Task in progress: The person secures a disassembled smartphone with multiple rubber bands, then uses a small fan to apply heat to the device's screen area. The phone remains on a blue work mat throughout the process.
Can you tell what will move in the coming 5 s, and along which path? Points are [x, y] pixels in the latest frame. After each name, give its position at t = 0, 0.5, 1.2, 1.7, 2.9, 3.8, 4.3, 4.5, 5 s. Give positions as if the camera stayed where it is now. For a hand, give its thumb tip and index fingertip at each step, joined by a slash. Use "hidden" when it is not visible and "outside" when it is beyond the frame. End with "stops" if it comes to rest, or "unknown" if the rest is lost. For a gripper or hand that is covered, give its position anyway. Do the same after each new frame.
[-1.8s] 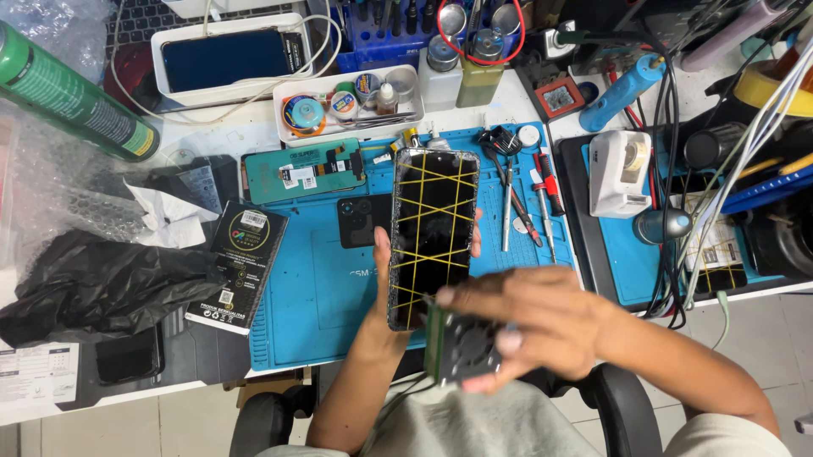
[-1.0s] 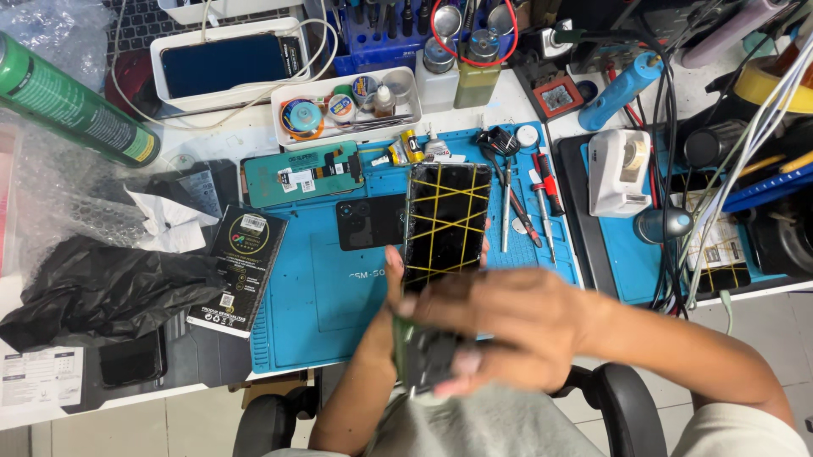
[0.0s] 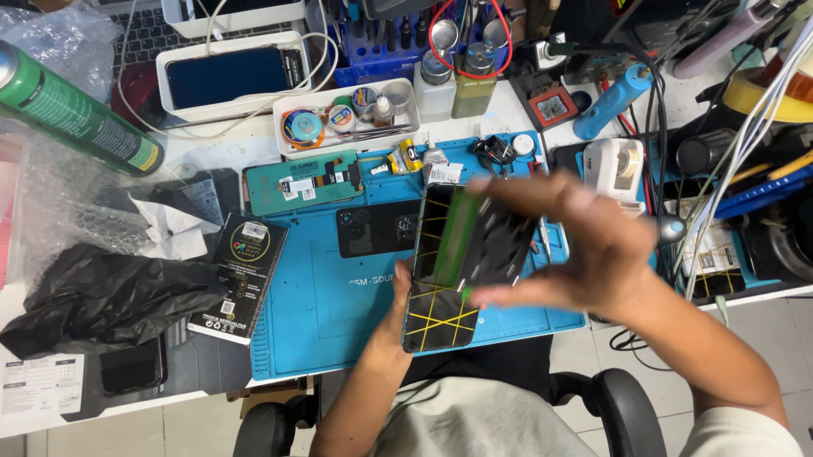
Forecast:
smartphone wrapped in yellow rubber bands: [445, 267] [448, 266] [425, 244] [456, 266] [448, 257] [457, 268] [435, 263] [424, 250] [430, 250]
small black and green fan: [486, 241] [463, 276] [467, 335] [496, 194] [468, 243] [489, 276] [494, 213] [501, 227] [470, 300]
left hand: [394, 257]/[475, 243] [390, 258]/[470, 247] [359, 240]/[460, 210] [401, 266]/[479, 257] [396, 247]/[473, 239] [406, 266]/[476, 250] [373, 256]/[464, 245] [362, 239]/[445, 219] [373, 257]/[454, 225]
right hand: [476, 303]/[543, 195] [463, 333]/[511, 240] [474, 386]/[497, 294] [479, 257]/[564, 137] [465, 296]/[513, 198] [480, 331]/[535, 259] [475, 268]/[569, 186] [483, 282]/[556, 194] [468, 349]/[512, 274]

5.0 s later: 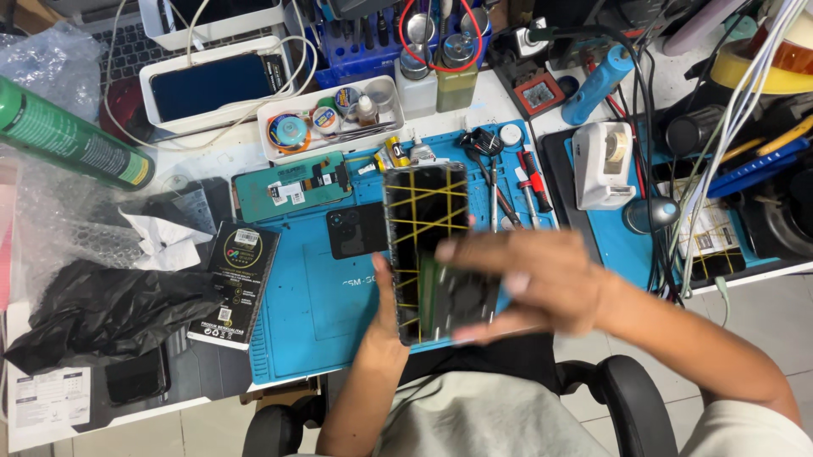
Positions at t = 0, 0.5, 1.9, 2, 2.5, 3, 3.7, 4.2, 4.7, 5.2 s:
smartphone wrapped in yellow rubber bands: [427, 250] [428, 247] [193, 413] [183, 425] outside outside [236, 351] [242, 347] [226, 378] outside
small black and green fan: [459, 300] [423, 339] outside outside outside outside outside outside outside outside
left hand: [370, 259]/[452, 224] [369, 255]/[452, 225] outside/[222, 380] outside/[211, 395] outside/[178, 439] outside/[184, 416] [190, 387]/[259, 328] [188, 383]/[255, 316] [170, 418]/[225, 350] outside/[136, 428]
right hand: [462, 349]/[496, 273] [433, 380]/[453, 305] outside outside outside outside outside outside outside outside

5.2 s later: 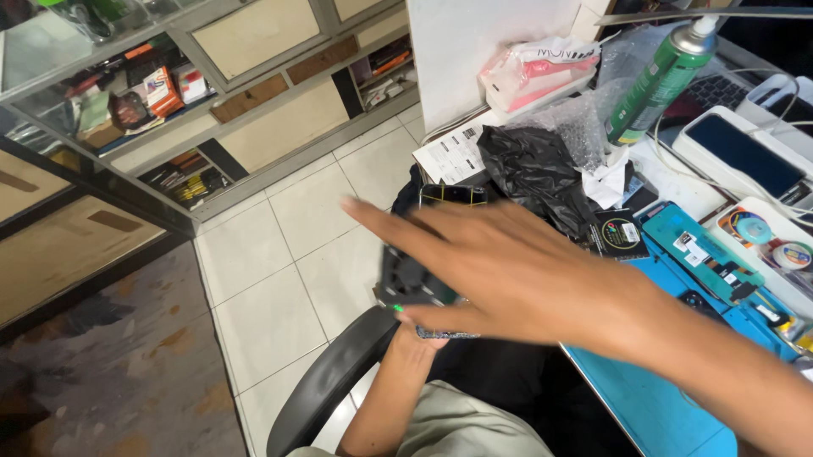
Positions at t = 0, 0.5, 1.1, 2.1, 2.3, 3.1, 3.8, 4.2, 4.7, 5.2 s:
smartphone wrapped in yellow rubber bands: [452, 254] [519, 277] [585, 282] [616, 305] [620, 321] [688, 339] [735, 403] [729, 381] [732, 405] [771, 383]
small black and green fan: [414, 277] [580, 259] [579, 346] [667, 340] [679, 317] [731, 396] outside [804, 414] outside outside
left hand: [426, 255]/[475, 245] [477, 251]/[548, 268] [530, 266]/[602, 294] [577, 272]/[642, 302] [582, 286]/[645, 315] [651, 298]/[713, 342] [709, 343]/[772, 427] [694, 324]/[767, 403] [711, 340]/[786, 440] [748, 322]/outside
right hand: [418, 320]/[357, 199] [563, 317]/[579, 212] [575, 387]/[588, 277] [639, 368]/[739, 285] [645, 364]/[774, 271] [695, 417]/[763, 318] [779, 444]/outside [719, 446]/outside outside outside

